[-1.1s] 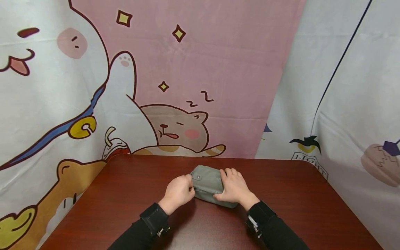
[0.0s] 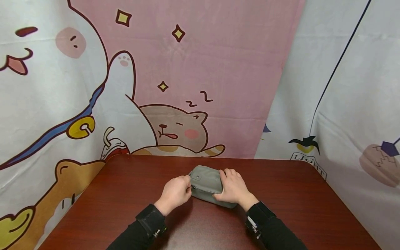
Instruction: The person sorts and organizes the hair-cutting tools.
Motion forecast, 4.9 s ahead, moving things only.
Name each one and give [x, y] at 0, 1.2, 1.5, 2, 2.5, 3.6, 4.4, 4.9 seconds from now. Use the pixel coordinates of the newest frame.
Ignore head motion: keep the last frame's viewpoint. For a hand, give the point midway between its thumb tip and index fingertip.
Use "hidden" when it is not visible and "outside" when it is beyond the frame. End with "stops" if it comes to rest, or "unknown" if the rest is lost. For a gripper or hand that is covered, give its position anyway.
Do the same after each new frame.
left hand: [190, 191] [189, 192] [187, 189] [184, 185] [184, 183] [186, 197] stops
right hand: [219, 184] [220, 184] [219, 184] [219, 185] [219, 184] [222, 187] [206, 186] [204, 188]

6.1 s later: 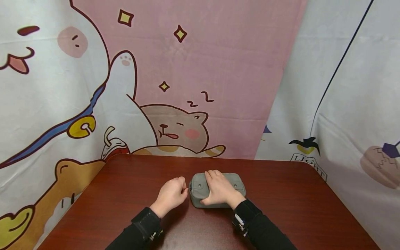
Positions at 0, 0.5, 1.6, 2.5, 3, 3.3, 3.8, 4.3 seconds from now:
left hand: [188, 191] [188, 184] [190, 178] [194, 180] [197, 179] [197, 179] [199, 178] [194, 176]
right hand: [205, 188] [205, 188] [206, 190] [209, 195] stops

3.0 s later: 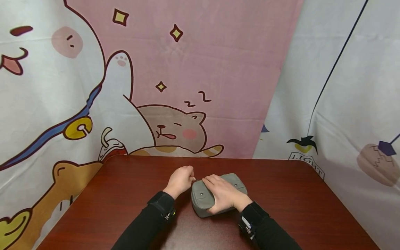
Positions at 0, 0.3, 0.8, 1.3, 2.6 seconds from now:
gray zippered pouch: [219, 194] [219, 195] [219, 194] [219, 195] [208, 185]
left hand: [195, 180] [196, 179] [197, 179] [192, 177] [179, 182]
right hand: [207, 196] [207, 196] [206, 196] [206, 195] [195, 182]

